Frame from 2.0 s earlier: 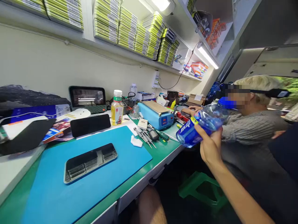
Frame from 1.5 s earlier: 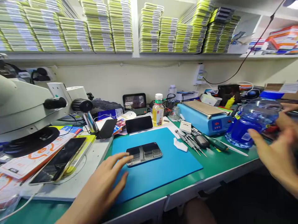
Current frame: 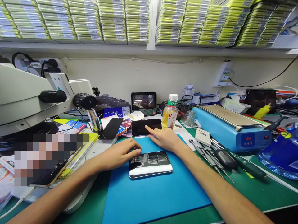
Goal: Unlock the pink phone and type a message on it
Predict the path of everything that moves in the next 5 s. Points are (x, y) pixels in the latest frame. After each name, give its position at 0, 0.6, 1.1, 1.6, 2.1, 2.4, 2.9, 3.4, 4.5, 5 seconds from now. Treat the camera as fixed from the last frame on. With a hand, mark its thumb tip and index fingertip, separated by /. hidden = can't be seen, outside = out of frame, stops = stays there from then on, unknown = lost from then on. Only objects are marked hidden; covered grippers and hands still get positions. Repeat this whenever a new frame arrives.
pink phone: (146, 127) (146, 127) (146, 127) (146, 127) (146, 127) (146, 127) (140, 123) (129, 125) (127, 127) (127, 127)
left hand: (141, 150)/(141, 152) (138, 147)/(135, 151) (137, 148)/(131, 154) (136, 146)/(130, 152) (133, 135)/(129, 125) (134, 137)/(131, 124) (132, 125)/(128, 113) (121, 120)/(123, 107) (126, 125)/(122, 109) (124, 120)/(122, 109)
right hand: (150, 135)/(145, 124) (160, 124)/(159, 127) (164, 122)/(162, 128) (165, 121)/(164, 129) (163, 122)/(164, 131) (162, 123)/(161, 127) (156, 120)/(158, 128) (143, 133)/(142, 133) (137, 143)/(136, 138) (137, 144)/(136, 138)

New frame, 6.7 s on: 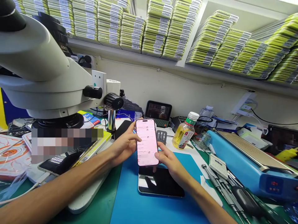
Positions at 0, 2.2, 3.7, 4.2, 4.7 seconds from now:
pink phone: (147, 142) (146, 145) (133, 141) hidden hidden
left hand: (144, 140)/(144, 120) (139, 133)/(143, 132) (131, 129)/(138, 133) unknown
right hand: (154, 152)/(149, 145) (150, 172)/(146, 143) (172, 137)/(154, 135) (169, 138)/(157, 137) (164, 139)/(156, 139)

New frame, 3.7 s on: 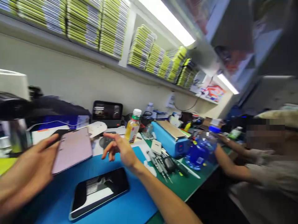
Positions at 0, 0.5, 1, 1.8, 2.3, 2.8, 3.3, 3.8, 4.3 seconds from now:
pink phone: (73, 150) hidden hidden (82, 140) (94, 142) (102, 156) (100, 157) (99, 154) (86, 145)
right hand: (117, 133)/(103, 135) (118, 135)/(107, 136) (114, 137)/(108, 138) (120, 143)/(119, 142) (118, 145)/(118, 145) (119, 144)/(118, 145) (119, 146)/(117, 146) (118, 146)/(117, 143) (118, 142)/(119, 140)

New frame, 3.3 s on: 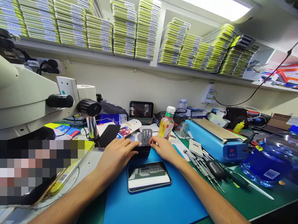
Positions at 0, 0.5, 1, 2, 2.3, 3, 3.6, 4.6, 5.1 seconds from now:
pink phone: (139, 151) (137, 149) (128, 140) (135, 141) (135, 140) (135, 141) (135, 141) (136, 144) (137, 143)
left hand: (135, 151)/(139, 143) (129, 153)/(134, 140) (134, 139)/(126, 133) (135, 167)/(134, 131) (136, 138)/(134, 129) (131, 143)/(136, 132) (130, 144)/(138, 134) (131, 144)/(139, 137) (131, 144)/(139, 137)
right hand: (152, 144)/(151, 144) (151, 145)/(150, 141) (151, 141)/(151, 138) (146, 138)/(142, 126) (144, 143)/(144, 125) (143, 146)/(144, 125) (137, 159)/(144, 126) (144, 143)/(143, 128) (145, 143)/(142, 129)

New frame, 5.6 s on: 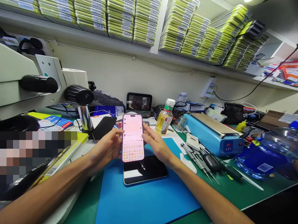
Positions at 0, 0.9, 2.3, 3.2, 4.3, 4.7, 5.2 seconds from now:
left hand: (127, 130)/(136, 131) (128, 149)/(132, 122) (132, 150)/(136, 124) (133, 150)/(134, 122) (129, 144)/(133, 122) (130, 142)/(133, 122) (134, 152)/(133, 123)
right hand: (141, 133)/(139, 121) (142, 132)/(143, 118) (141, 137)/(146, 115) (137, 141)/(147, 115) (138, 142)/(146, 116) stops

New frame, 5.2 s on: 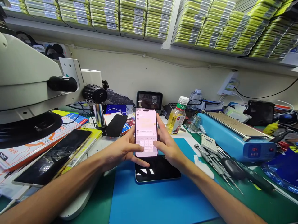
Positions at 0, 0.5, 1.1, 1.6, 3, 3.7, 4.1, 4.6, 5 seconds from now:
left hand: (147, 151)/(144, 122) (146, 147)/(144, 122) (143, 142)/(146, 123) (145, 151)/(146, 122) (142, 142)/(146, 122) (143, 142)/(147, 123) (147, 147)/(145, 123) stops

